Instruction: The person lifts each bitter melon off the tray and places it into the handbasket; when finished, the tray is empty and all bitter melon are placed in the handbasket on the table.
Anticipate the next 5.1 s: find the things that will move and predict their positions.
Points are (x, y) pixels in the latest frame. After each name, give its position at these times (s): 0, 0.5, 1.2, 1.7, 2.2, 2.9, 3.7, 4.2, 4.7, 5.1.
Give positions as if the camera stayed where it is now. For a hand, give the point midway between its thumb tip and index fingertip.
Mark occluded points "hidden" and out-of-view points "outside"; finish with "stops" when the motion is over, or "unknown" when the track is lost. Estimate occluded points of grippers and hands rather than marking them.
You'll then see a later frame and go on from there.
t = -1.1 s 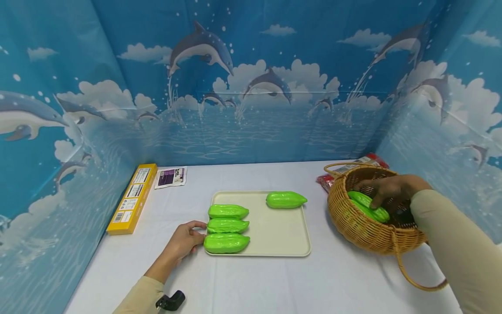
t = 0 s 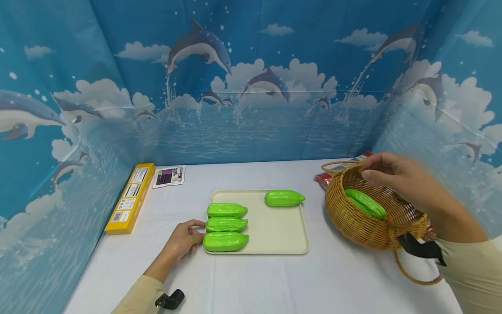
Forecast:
green bitter melon: (284, 198) (284, 198) (284, 198) (284, 198) (283, 198) (283, 198) (279, 199) (279, 203) (285, 211) (307, 206)
right hand: (371, 171) (326, 182) (301, 194) (291, 191) (290, 194) (289, 195) (286, 197) (286, 202) (293, 209) (311, 202)

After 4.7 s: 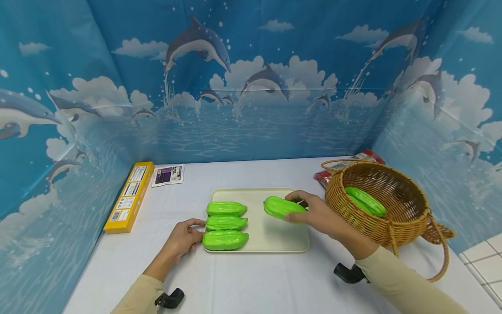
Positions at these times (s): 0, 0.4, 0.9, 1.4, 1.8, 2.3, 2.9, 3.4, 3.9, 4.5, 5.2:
green bitter melon: (285, 209) (308, 205) (347, 191) (377, 170) (380, 172) (378, 181) (366, 201) stops
right hand: (293, 207) (312, 201) (348, 182) (379, 161) (380, 161) (376, 171) (358, 191) (356, 193) (358, 195) (363, 190) (371, 171)

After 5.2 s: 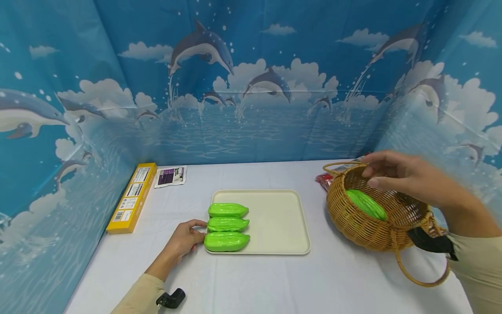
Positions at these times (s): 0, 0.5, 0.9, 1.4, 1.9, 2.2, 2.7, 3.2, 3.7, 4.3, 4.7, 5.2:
green bitter melon: (228, 210) (228, 210) (228, 210) (228, 210) (228, 210) (227, 210) (229, 206) (234, 202) (249, 206) (271, 208) (288, 206) (297, 205)
right hand: (372, 172) (315, 205) (274, 230) (245, 196) (235, 202) (235, 208) (236, 203) (243, 199) (259, 204) (281, 207) (296, 204) (305, 204)

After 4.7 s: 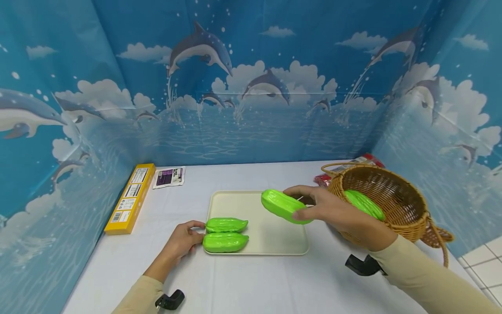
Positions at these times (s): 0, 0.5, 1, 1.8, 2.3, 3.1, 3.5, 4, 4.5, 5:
green bitter melon: (286, 207) (295, 206) (321, 194) (368, 180) (380, 183) (371, 197) (369, 202) stops
right hand: (294, 205) (304, 205) (329, 192) (372, 173) (381, 176) (370, 190) (367, 194) (366, 193) (375, 176) (350, 157)

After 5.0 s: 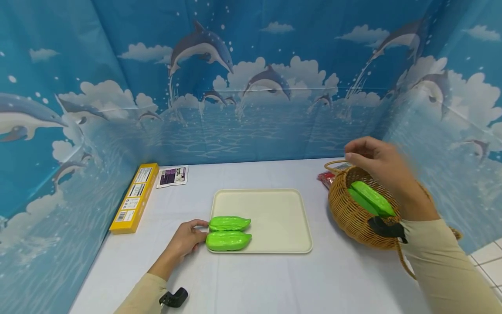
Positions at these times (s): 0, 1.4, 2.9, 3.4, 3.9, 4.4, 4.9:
green bitter melon: (229, 223) (229, 223) (235, 216) (240, 212) (247, 213) (251, 218) (254, 225)
right hand: (352, 154) (230, 214) (236, 211) (241, 207) (248, 207) (252, 212) (255, 218)

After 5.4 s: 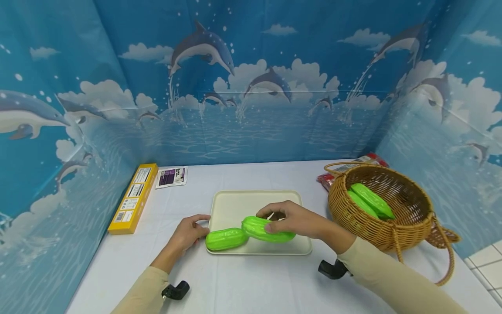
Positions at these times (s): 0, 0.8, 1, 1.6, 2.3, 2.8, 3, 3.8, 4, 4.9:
green bitter melon: (267, 229) (302, 212) (310, 210) (353, 187) (378, 169) (386, 173) (383, 178) (382, 183) (382, 184) (384, 188)
right hand: (268, 222) (304, 200) (312, 196) (353, 171) (383, 157) (388, 160) (383, 166) (380, 172) stops

